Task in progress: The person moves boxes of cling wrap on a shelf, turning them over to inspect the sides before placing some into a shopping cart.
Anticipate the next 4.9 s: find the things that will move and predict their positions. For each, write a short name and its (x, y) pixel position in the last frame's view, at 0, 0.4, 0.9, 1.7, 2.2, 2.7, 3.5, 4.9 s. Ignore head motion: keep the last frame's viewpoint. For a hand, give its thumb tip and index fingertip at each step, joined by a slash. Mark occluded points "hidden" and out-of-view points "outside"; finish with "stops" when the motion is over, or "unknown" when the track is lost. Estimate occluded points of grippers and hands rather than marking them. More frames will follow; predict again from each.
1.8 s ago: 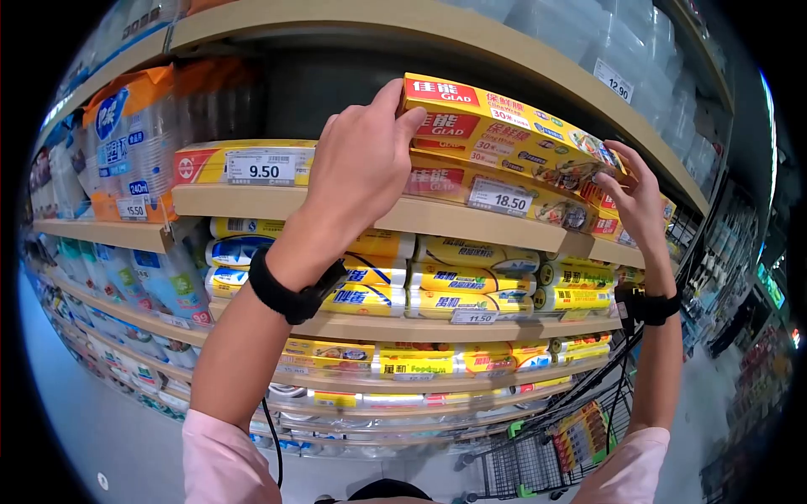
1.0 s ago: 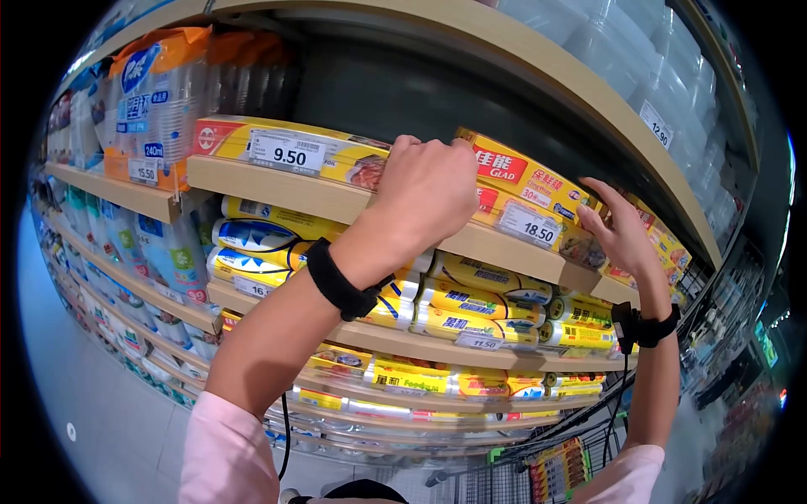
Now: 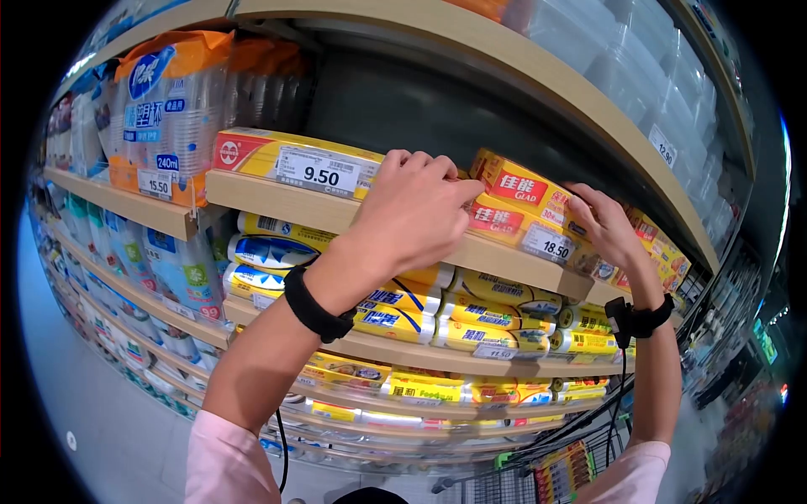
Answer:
yellow Glad cling wrap box: (545, 199) (561, 207) stops
yellow and white aluminum foil box: (322, 164) (322, 164) (315, 167) (313, 120) (324, 169) (329, 170) (341, 169) (341, 169)
left hand: (457, 205)/(466, 183) (287, 129)/(284, 115) (232, 155)/(245, 134) (220, 183)/(228, 134) (252, 182)/(254, 138) (263, 189)/(266, 142) (432, 494)/(435, 488) outside
right hand: (571, 200)/(567, 189) (570, 175)/(568, 157) (384, 146)/(386, 129) (376, 113)/(375, 107) (373, 119)/(377, 130) (419, 416)/(420, 423) outside outside

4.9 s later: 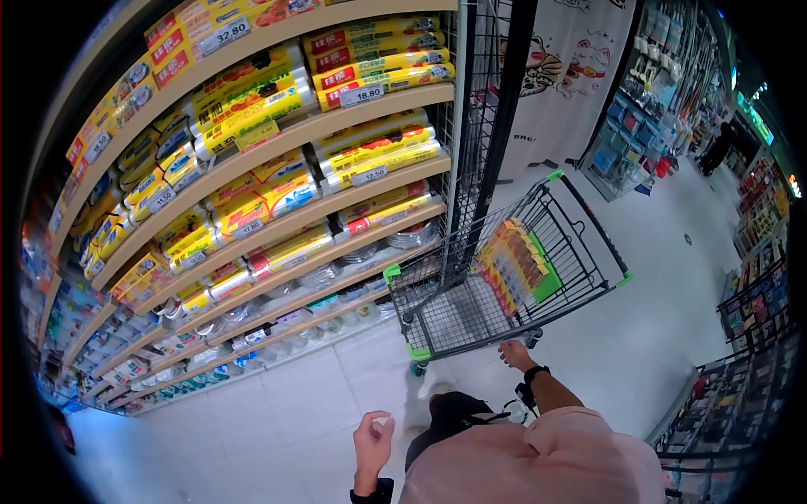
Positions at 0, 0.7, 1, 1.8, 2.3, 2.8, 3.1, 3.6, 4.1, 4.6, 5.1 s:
yellow Glad cling wrap box: hidden (508, 232) (501, 237) (495, 252) (466, 253) (437, 242) (430, 212) (383, 216) (389, 233) (403, 225) (432, 213)
left hand: (390, 422)/(387, 418) (476, 302)/(470, 298) (480, 302)/(474, 298) (452, 298)/(450, 300) (412, 278)/(400, 267) (379, 276)/(363, 260) (368, 275)/(375, 265) (334, 261)/(356, 247) (285, 270)/(297, 247) (302, 255)/(324, 241) (360, 234)/(361, 224)
right hand: (500, 343)/(499, 353) (510, 243)/(519, 227) (504, 241)/(508, 219) (515, 232)/(517, 236) (522, 220)/(510, 219) (497, 215)/(489, 194) (460, 252)/(444, 217) (448, 263)/(437, 236) (467, 235)/(457, 206) (475, 194)/(465, 184) (499, 187)/(486, 202)

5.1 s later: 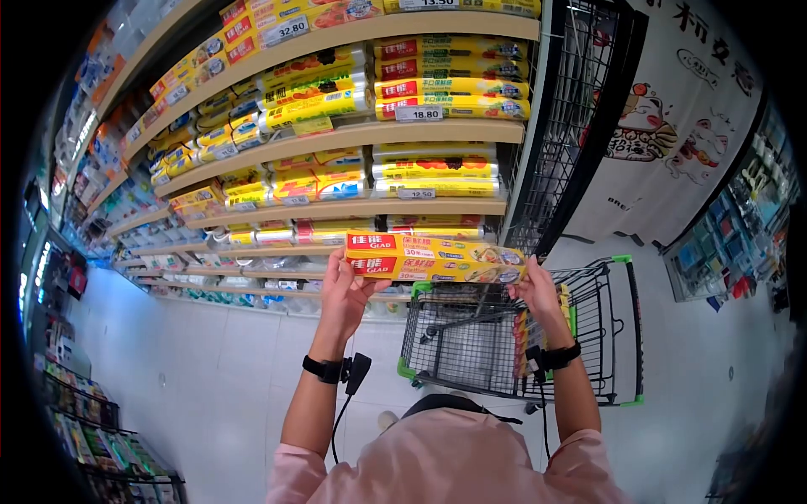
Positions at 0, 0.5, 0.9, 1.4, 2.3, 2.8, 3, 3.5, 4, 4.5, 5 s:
yellow Glad cling wrap box: (435, 260) (443, 266) (372, 284) (261, 309) (152, 132) (154, 68) (165, 61) (181, 53) stops
left hand: (341, 258)/(356, 247) (357, 275)/(365, 260) (290, 311)/(299, 296) (215, 338)/(219, 325) (119, 174)/(121, 168) (129, 105)/(129, 100) (140, 97)/(140, 93) (150, 87)/(152, 84) stops
right hand: (530, 257)/(511, 267) (527, 261)/(515, 264) (456, 269)/(450, 257) (314, 286)/(319, 268) (193, 100)/(201, 76) (183, 45)/(175, 27) (188, 40)/(182, 23) (215, 28)/(215, 13) (216, 20)/(219, 10) (208, 22)/(215, 12) (206, 26)/(208, 16)

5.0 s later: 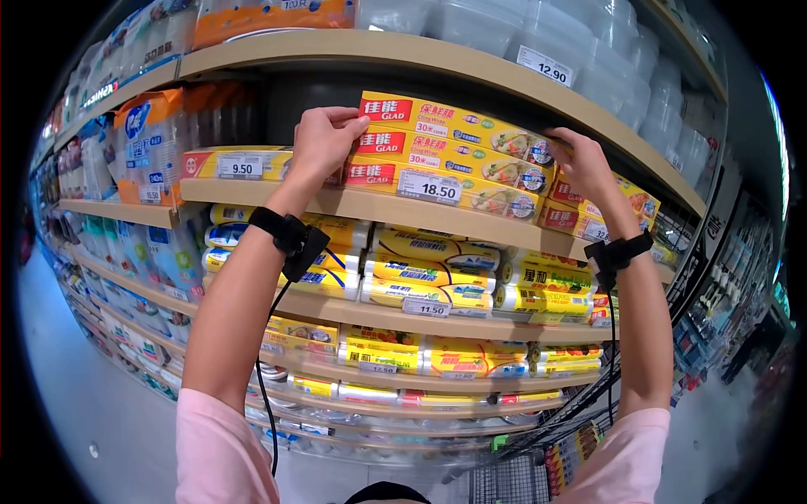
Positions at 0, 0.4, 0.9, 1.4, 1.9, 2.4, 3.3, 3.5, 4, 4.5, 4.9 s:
yellow and white aluminum foil box: hidden hidden hidden hidden hidden hidden (590, 472) (592, 468) (584, 471) (553, 460) outside
left hand: (363, 119)/(351, 115) (353, 123)/(349, 113) (306, 263)/(311, 262) (418, 461)/(421, 469) (505, 488)/(503, 493) outside (576, 492)/(573, 492) (586, 476)/(582, 476) (579, 476)/(576, 475) (541, 497)/(522, 493) outside
right hand: (551, 149)/(549, 133) (542, 191)/(541, 179) (490, 446)/(490, 452) outside outside outside (594, 473)/(599, 468) (597, 467)/(602, 461) (586, 471)/(589, 465) (592, 440)/(584, 443) (537, 485)/(522, 480)

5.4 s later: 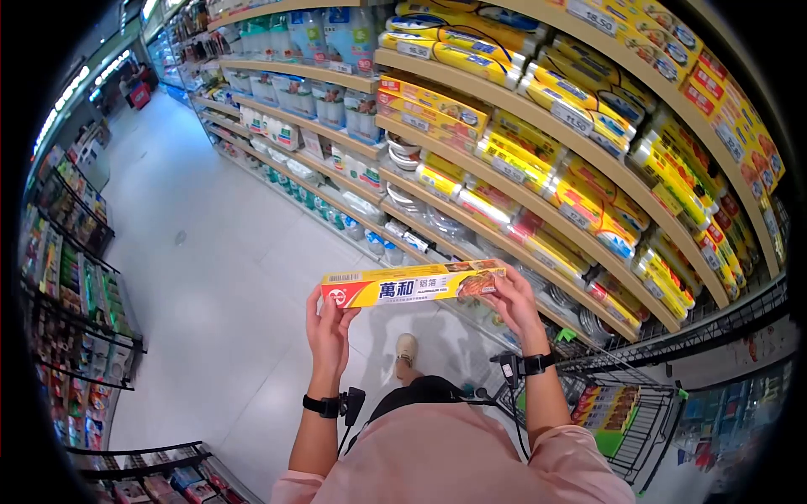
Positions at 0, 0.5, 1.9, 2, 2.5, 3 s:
yellow and white aluminum foil box: (414, 286) (373, 165) outside outside outside outside
left hand: (327, 297)/(327, 283) (293, 164)/(295, 157) outside outside outside outside
right hand: (498, 280)/(492, 261) (454, 170)/(452, 165) (494, 5)/outside outside outside outside

